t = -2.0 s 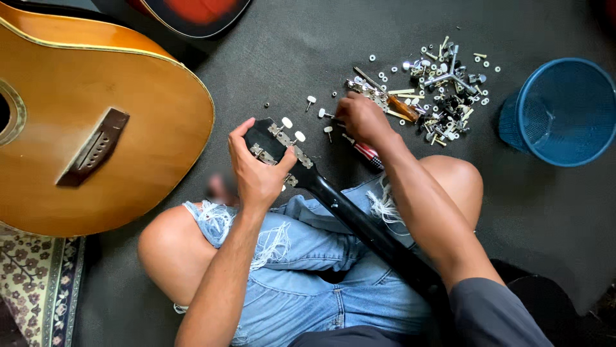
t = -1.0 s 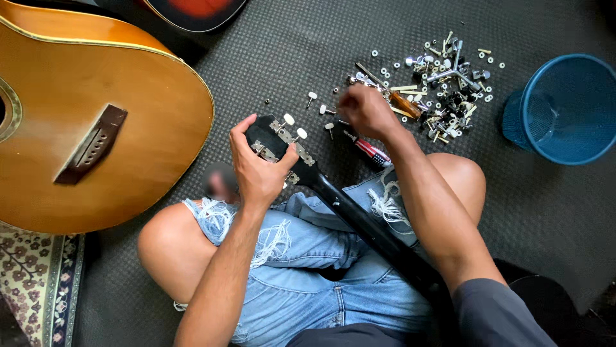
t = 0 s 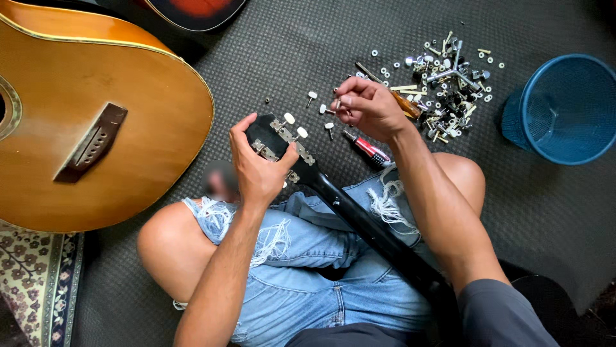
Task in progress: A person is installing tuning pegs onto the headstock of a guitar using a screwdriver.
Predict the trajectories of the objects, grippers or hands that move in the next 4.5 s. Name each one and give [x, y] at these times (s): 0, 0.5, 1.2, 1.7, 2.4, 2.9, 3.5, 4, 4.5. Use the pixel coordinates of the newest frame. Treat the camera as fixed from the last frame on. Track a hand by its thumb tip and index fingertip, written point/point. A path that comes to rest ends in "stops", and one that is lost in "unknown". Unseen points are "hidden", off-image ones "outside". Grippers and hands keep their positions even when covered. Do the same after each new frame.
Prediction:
small metal tuner post: [338, 103] [355, 98] [315, 128] [299, 140] stops
right hand: [340, 101]/[336, 92] [355, 100]/[352, 92] [324, 124]/[320, 118] [306, 144]/[303, 138] [299, 146]/[298, 139] [300, 147]/[300, 136] [300, 146]/[300, 133] [298, 147]/[297, 135] [297, 148]/[295, 140]

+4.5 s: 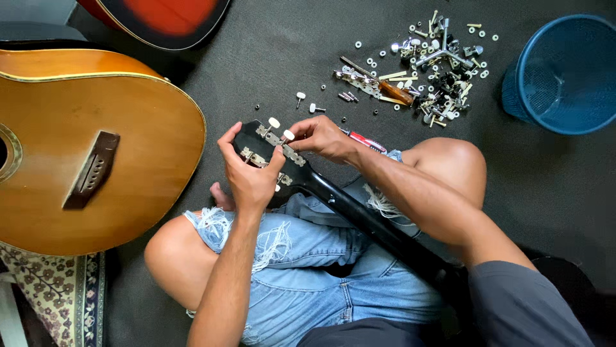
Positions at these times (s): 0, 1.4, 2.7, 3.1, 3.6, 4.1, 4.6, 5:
left hand: [281, 149]/[238, 124] [274, 149]/[232, 124] [274, 148]/[233, 125] [280, 153]/[239, 123] [271, 147]/[239, 126] [273, 147]/[245, 132] [272, 147]/[248, 136] [268, 145]/[247, 136]
right hand: [285, 151]/[282, 142] [287, 148]/[282, 137] [285, 146]/[284, 142] [285, 143]/[287, 141] [286, 138]/[286, 140] [281, 136]/[285, 140] stops

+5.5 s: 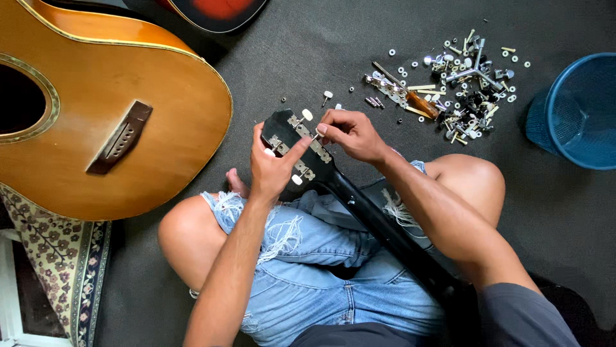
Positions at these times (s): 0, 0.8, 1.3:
right hand: [318, 128]/[322, 141] [323, 128]/[317, 134] [315, 142]/[312, 131]

